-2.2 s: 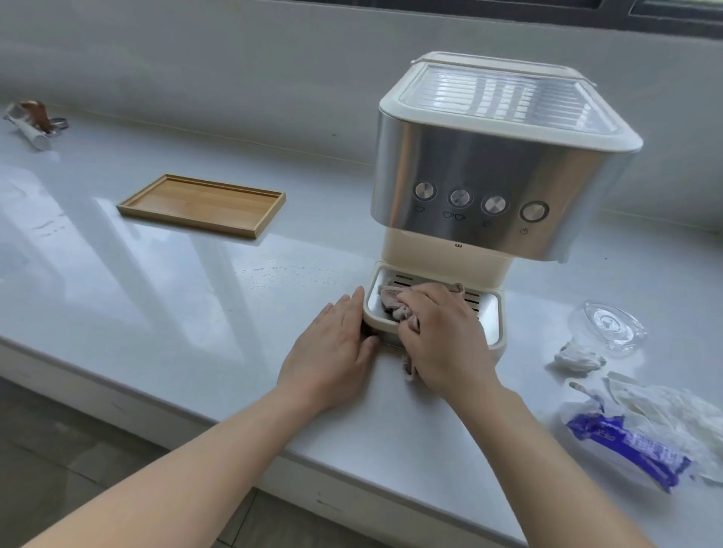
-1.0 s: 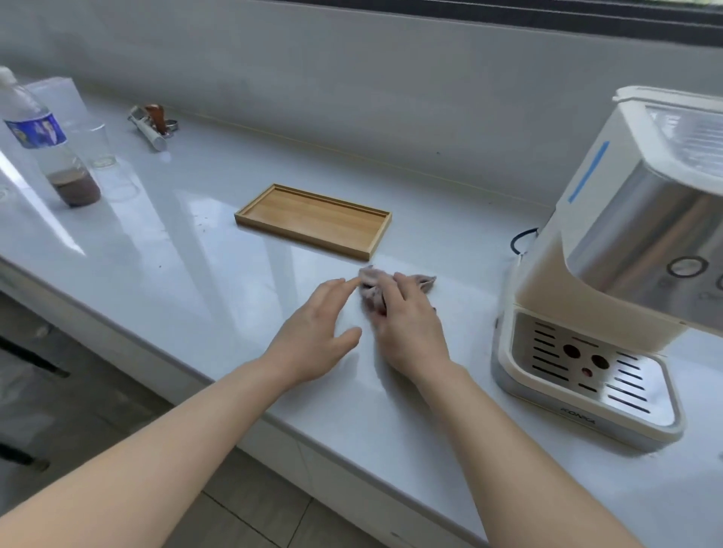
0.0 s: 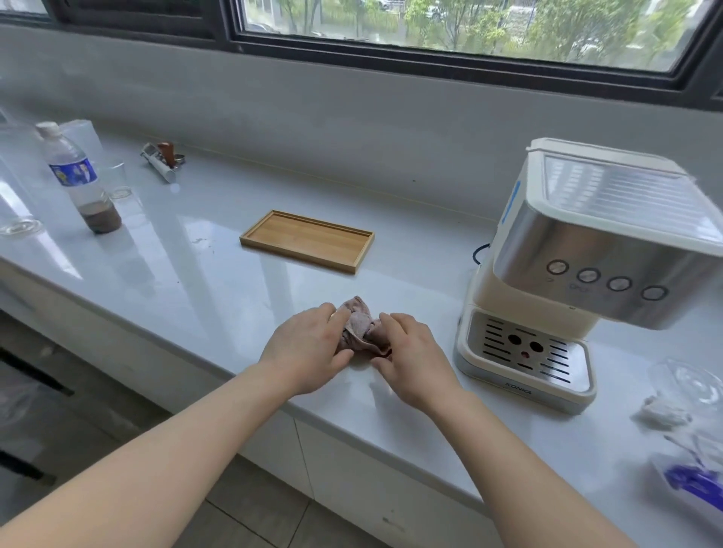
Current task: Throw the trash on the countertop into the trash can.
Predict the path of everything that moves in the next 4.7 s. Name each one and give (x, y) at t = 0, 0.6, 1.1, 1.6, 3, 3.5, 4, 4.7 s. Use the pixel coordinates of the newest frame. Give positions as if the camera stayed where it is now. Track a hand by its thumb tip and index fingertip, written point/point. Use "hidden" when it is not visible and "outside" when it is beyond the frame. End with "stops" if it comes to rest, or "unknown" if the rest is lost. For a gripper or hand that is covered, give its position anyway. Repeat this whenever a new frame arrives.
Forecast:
purple and white wrapper: (696, 484) (696, 484) (696, 484) (696, 484) (701, 526) outside outside outside
large crumpled white tissue: (703, 449) (703, 449) (703, 449) (703, 449) (673, 480) outside outside outside
left hand: (352, 346)/(346, 309) (447, 367)/(435, 321) (702, 457)/(671, 374) outside (695, 534)/(686, 542) outside outside outside
right hand: (377, 358)/(381, 315) (465, 379)/(474, 329) outside outside outside outside outside outside

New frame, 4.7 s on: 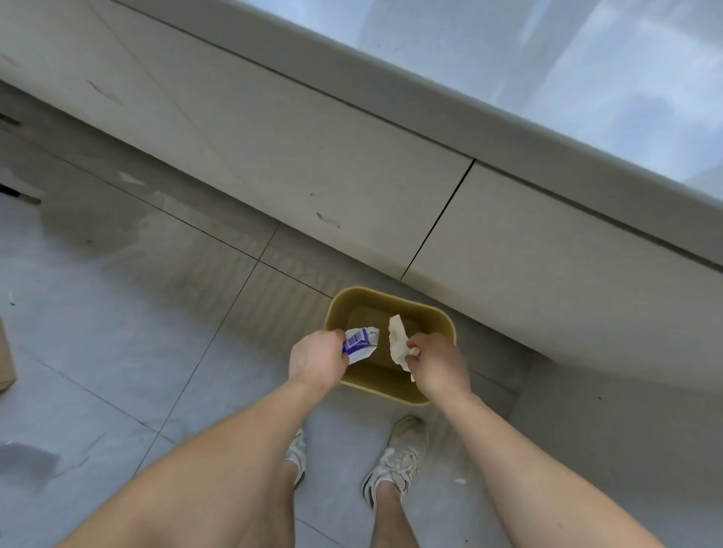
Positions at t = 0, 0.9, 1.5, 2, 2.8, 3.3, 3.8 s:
large crumpled white tissue: (400, 343) (410, 367) (420, 390) (420, 390) hidden hidden hidden
left hand: (348, 350)/(342, 342) (345, 348)/(343, 325) (336, 339)/(347, 306) (411, 225)/(449, 129) outside outside outside
right hand: (409, 347)/(410, 340) (407, 355)/(407, 343) (472, 352)/(474, 318) (696, 247)/(686, 180) outside outside outside

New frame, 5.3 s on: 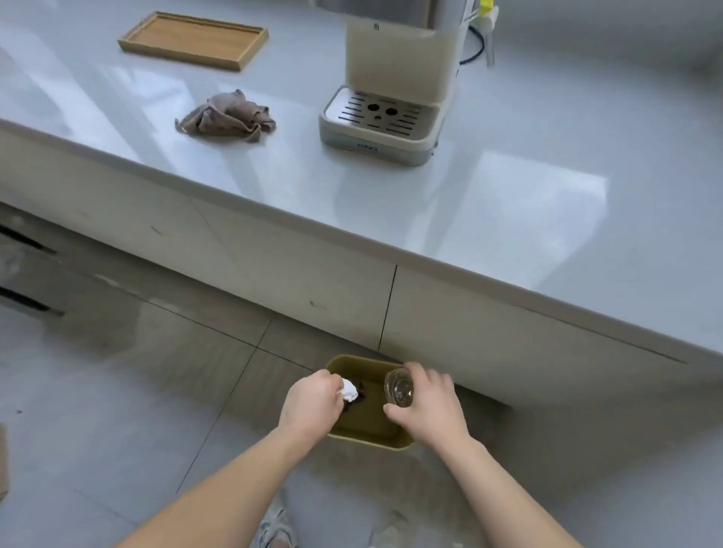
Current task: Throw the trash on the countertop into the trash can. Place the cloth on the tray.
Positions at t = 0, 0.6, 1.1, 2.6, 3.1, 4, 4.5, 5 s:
small white tissue wad: (348, 391) (346, 406) (348, 398) (348, 398) (348, 398) hidden hidden hidden
clear plastic lid: (399, 388) (382, 409) (378, 397) hidden hidden hidden hidden hidden
left hand: (337, 386)/(338, 387) (335, 400)/(337, 395) (336, 402)/(339, 380) (206, 390)/(194, 337) (78, 324)/(61, 266) (111, 111)/(110, 68) (183, 74)/(191, 43) (202, 110)/(228, 81)
right hand: (387, 403)/(405, 365) (370, 423)/(386, 395) (373, 407)/(383, 387) (328, 405)/(329, 352) (220, 316)/(222, 250) (200, 122)/(211, 82) (234, 91)/(235, 59) (220, 128)/(243, 99)

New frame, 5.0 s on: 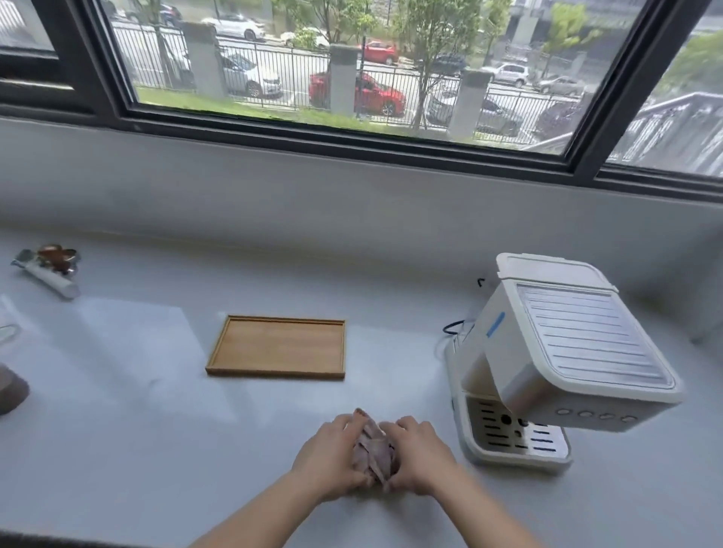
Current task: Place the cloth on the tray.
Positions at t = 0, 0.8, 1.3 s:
gray-brown cloth: (373, 450) (344, 429) (284, 347)
left hand: (367, 474)/(370, 421) (323, 433)/(335, 424) (266, 354)/(283, 337)
right hand: (386, 487)/(380, 430) (352, 433)/(351, 430) (285, 357)/(289, 351)

